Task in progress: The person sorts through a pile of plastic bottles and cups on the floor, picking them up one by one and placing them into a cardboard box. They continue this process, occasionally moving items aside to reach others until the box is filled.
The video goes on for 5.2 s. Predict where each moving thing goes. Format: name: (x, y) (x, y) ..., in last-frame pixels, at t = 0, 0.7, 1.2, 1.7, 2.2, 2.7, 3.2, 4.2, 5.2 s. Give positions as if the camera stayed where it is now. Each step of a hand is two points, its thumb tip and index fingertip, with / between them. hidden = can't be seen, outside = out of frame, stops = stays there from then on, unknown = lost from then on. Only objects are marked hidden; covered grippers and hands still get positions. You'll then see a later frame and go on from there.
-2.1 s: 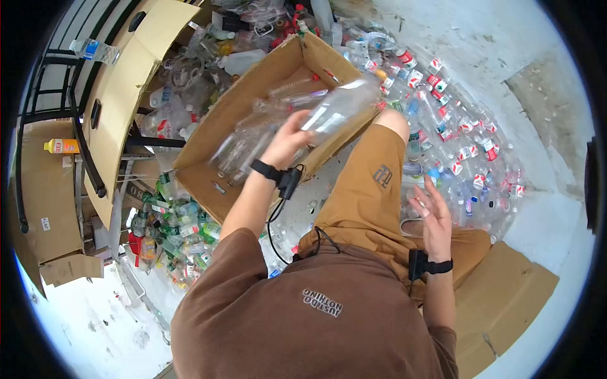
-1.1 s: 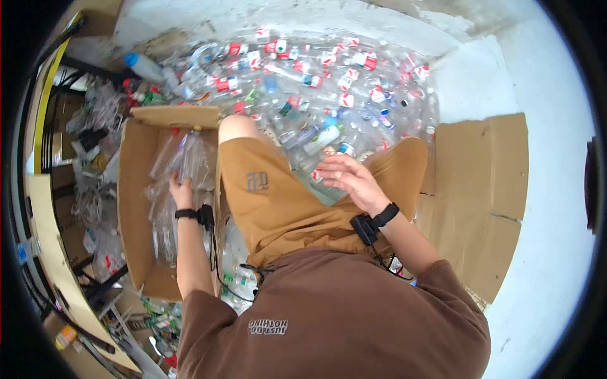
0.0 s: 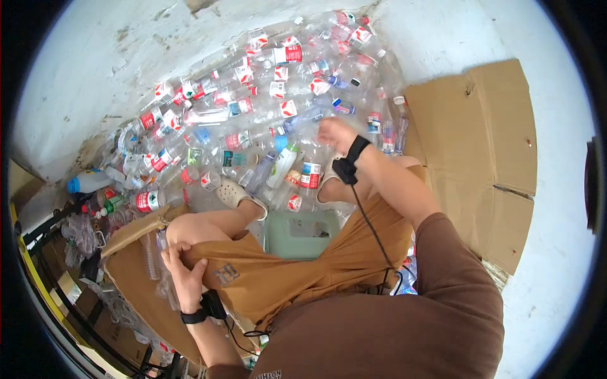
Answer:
large clear bottle with black cap: (360, 73) (356, 67) (354, 80) (217, 361) (159, 309) (158, 275) (173, 278) hidden (183, 319)
small bottle with purple label: (153, 285) (153, 285) (153, 285) (153, 285) (153, 285) (153, 285) (153, 285) (147, 258) outside
left hand: (202, 264)/(187, 249) (205, 259)/(188, 243) (204, 260)/(187, 245) (186, 335)/(174, 289) (169, 318)/(162, 309) (168, 283)/(168, 288) (176, 297)/(179, 295) (169, 259)/(160, 254) (250, 360)/(256, 358)
right hand: (319, 124)/(318, 123) (346, 83)/(352, 73) (336, 104)/(339, 96) (313, 295)/(296, 286) (277, 324)/(257, 278) (308, 289)/(292, 262) (305, 275)/(292, 252) (280, 258)/(274, 242) (286, 262)/(275, 252)

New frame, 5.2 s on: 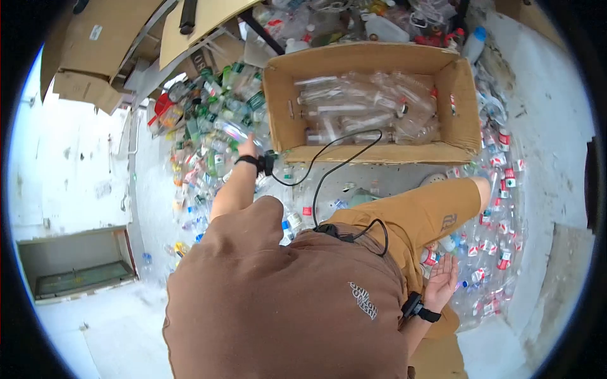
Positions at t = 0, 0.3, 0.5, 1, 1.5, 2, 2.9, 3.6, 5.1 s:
small bottle with purple label: (232, 130) (265, 175) (221, 129) hidden hidden hidden hidden hidden hidden
large clear bottle with white cap: (465, 324) (465, 324) (465, 324) (465, 324) (465, 324) (465, 324) (462, 325) (487, 324) (411, 86)
left hand: (252, 134)/(248, 139) (266, 171)/(261, 176) (224, 128)/(214, 142) (392, 111)/(400, 95) (475, 213)/(485, 213) (478, 212)/(490, 212) (480, 210)/(490, 210) (486, 234)/(498, 219) (392, 70)/(388, 81)
right hand: (455, 269)/(453, 256) (455, 263)/(453, 250) (455, 263)/(454, 250) (458, 283)/(459, 273) (475, 317)/(478, 310) (445, 332)/(443, 329) (449, 331)/(448, 329) (456, 353)/(459, 348) (466, 302)/(470, 290)

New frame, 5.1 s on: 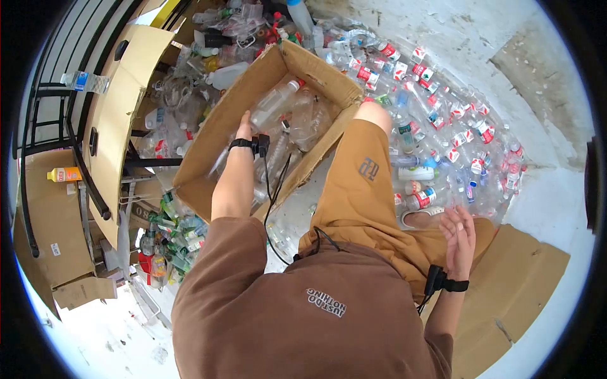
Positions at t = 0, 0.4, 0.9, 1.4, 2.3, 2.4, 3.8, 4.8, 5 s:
large clear bottle with white cap: (272, 104) (277, 98) (284, 99) stops
slim clear plastic bottle: hidden hidden hidden hidden (504, 208) (503, 208) (325, 136) (251, 113) (256, 106)
left hand: (247, 110)/(256, 117) (251, 102)/(260, 110) (259, 113)/(258, 112) (386, 155)/(391, 149) (405, 127)/(406, 131) (404, 127)/(406, 131) (314, 140)/(312, 125) (245, 123)/(240, 121) (245, 123)/(237, 121)
right hand: (461, 223)/(459, 207) (460, 229)/(460, 214) (463, 228)/(461, 215) (497, 252)/(497, 241) (476, 211)/(485, 198) (475, 213)/(482, 200) (431, 203)/(422, 179) (444, 213)/(438, 201) (445, 215)/(439, 202)

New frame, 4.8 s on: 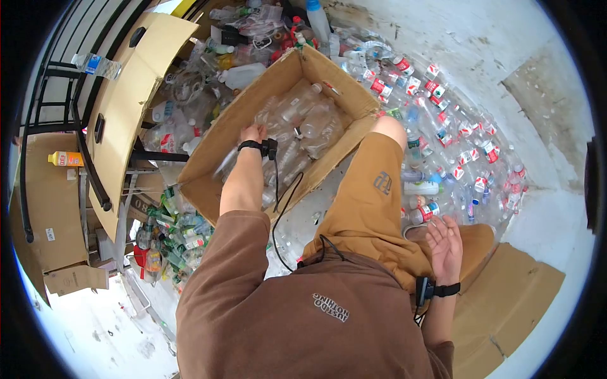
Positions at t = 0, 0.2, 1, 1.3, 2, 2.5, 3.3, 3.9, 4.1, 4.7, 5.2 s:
slim clear plastic bottle: (266, 116) (272, 109) hidden hidden hidden hidden (296, 102) hidden hidden hidden hidden
large round clear plastic jug: hidden hidden (497, 216) (497, 216) (495, 208) (503, 220) (464, 178) (317, 118) (328, 126) (335, 125) (335, 125)
left hand: (256, 125)/(251, 122) (256, 125)/(248, 122) (400, 172)/(408, 161) (407, 172)/(414, 159) (414, 170)/(419, 155) (416, 175)/(421, 160) (417, 192)/(422, 159) (292, 143)/(287, 137) (307, 152)/(299, 147) (323, 147)/(322, 133) (404, 171)/(409, 163)
right hand: (451, 229)/(446, 217) (452, 231)/(447, 218) (501, 252)/(500, 247) (489, 232)/(486, 230) (490, 209)/(498, 205) (510, 232)/(513, 226) (477, 204)/(483, 184) (460, 222)/(459, 206) (460, 226)/(460, 210) (458, 228)/(456, 216) (505, 265)/(506, 259)

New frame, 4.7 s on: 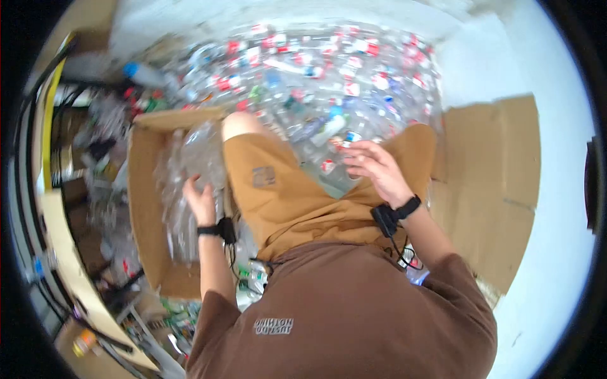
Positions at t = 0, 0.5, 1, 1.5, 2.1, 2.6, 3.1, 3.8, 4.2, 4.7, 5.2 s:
clear bottle with blue and white cap: hidden hidden hidden (408, 117) (410, 115) (426, 99) (326, 166) (201, 209) (216, 201) hidden hidden
left hand: (206, 185)/(196, 176) (267, 154)/(266, 143) (276, 146)/(272, 134) (278, 139)/(272, 128) (283, 137)/(278, 125) (287, 136)/(274, 123) (286, 183)/(279, 133) (210, 223)/(193, 224) (221, 216)/(206, 214) (211, 187)/(202, 174) (258, 146)/(254, 126)
right hand: (361, 157)/(352, 146) (457, 138)/(453, 131) (434, 138)/(431, 141) (438, 122)/(435, 125) (404, 111)/(407, 120) (435, 105)/(426, 101) (352, 146)/(321, 164) (336, 153)/(317, 165) (346, 153)/(328, 161) (345, 150)/(334, 152) (329, 97)/(333, 98)

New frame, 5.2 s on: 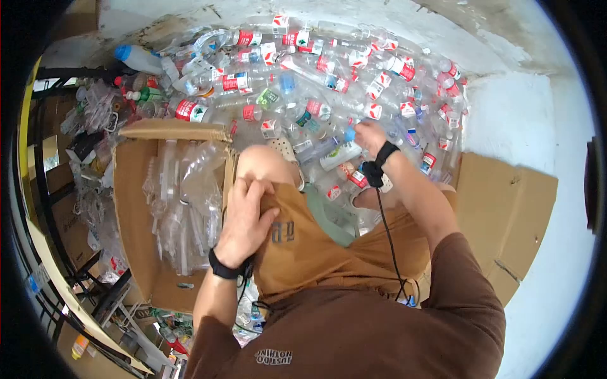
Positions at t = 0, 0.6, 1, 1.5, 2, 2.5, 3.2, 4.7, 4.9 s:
tall clear bottle with white cap: hidden (332, 80) (316, 86) (195, 252) (167, 262) (163, 250) hidden hidden hidden
left hand: (271, 212)/(268, 190) (267, 205)/(261, 181) (263, 224)/(252, 195) (185, 296)/(156, 271) (167, 282)/(174, 279) (167, 270)/(171, 265) (279, 232)/(283, 205) (276, 216)/(280, 185) (275, 214)/(279, 184)
right hand: (352, 126)/(355, 125) (346, 91)/(357, 74) (323, 120)/(325, 87) (263, 282)/(219, 274) (344, 228)/(341, 201) (363, 228)/(365, 206) (360, 201)/(356, 195) (317, 88)/(326, 71) (319, 91)/(330, 77)

